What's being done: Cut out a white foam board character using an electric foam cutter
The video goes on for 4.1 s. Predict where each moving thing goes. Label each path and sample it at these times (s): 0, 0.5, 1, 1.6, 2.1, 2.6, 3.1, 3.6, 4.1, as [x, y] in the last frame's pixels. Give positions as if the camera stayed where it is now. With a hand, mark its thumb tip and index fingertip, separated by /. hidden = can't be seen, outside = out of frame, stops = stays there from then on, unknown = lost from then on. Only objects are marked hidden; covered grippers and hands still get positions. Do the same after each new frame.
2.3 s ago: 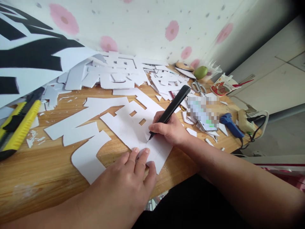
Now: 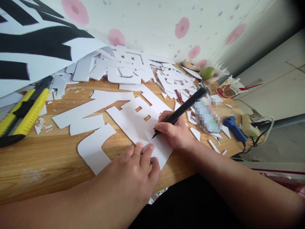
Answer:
black pen-shaped foam cutter: [179, 112] [179, 110] [180, 111] [181, 110] [181, 110] [178, 108] [201, 115] [212, 155] [202, 150]
left hand: [151, 180]/[155, 161] [154, 182]/[155, 162] [149, 180]/[154, 161] [152, 179]/[155, 161] [148, 182]/[154, 161] [151, 181]/[155, 162] [147, 181]/[153, 161] [149, 170]/[155, 156] [149, 171]/[154, 156]
right hand: [153, 126]/[159, 128] [150, 128]/[159, 129] [154, 124]/[160, 126] [151, 128]/[160, 129] [155, 123]/[161, 126] [151, 126]/[161, 127] [169, 123]/[171, 120] [168, 142]/[175, 139] [162, 141]/[163, 135]

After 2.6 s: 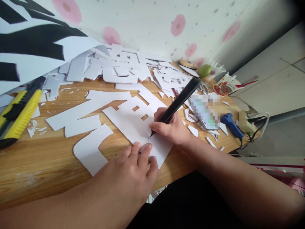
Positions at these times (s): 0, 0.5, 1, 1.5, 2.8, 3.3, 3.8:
black pen-shaped foam cutter: [175, 106] [197, 113] [209, 153] [199, 148] [197, 148] [187, 161] [162, 154]
left hand: [149, 180]/[153, 161] [146, 180]/[151, 160] [148, 169]/[153, 155] [148, 170]/[152, 155] [145, 172]/[151, 157] [149, 167]/[149, 157] [138, 136]/[137, 141]
right hand: [147, 125]/[158, 126] [166, 121]/[168, 119] [165, 140]/[172, 138] [159, 140]/[160, 134] [157, 143]/[158, 137] [157, 150]/[155, 141] [173, 108]/[166, 98]

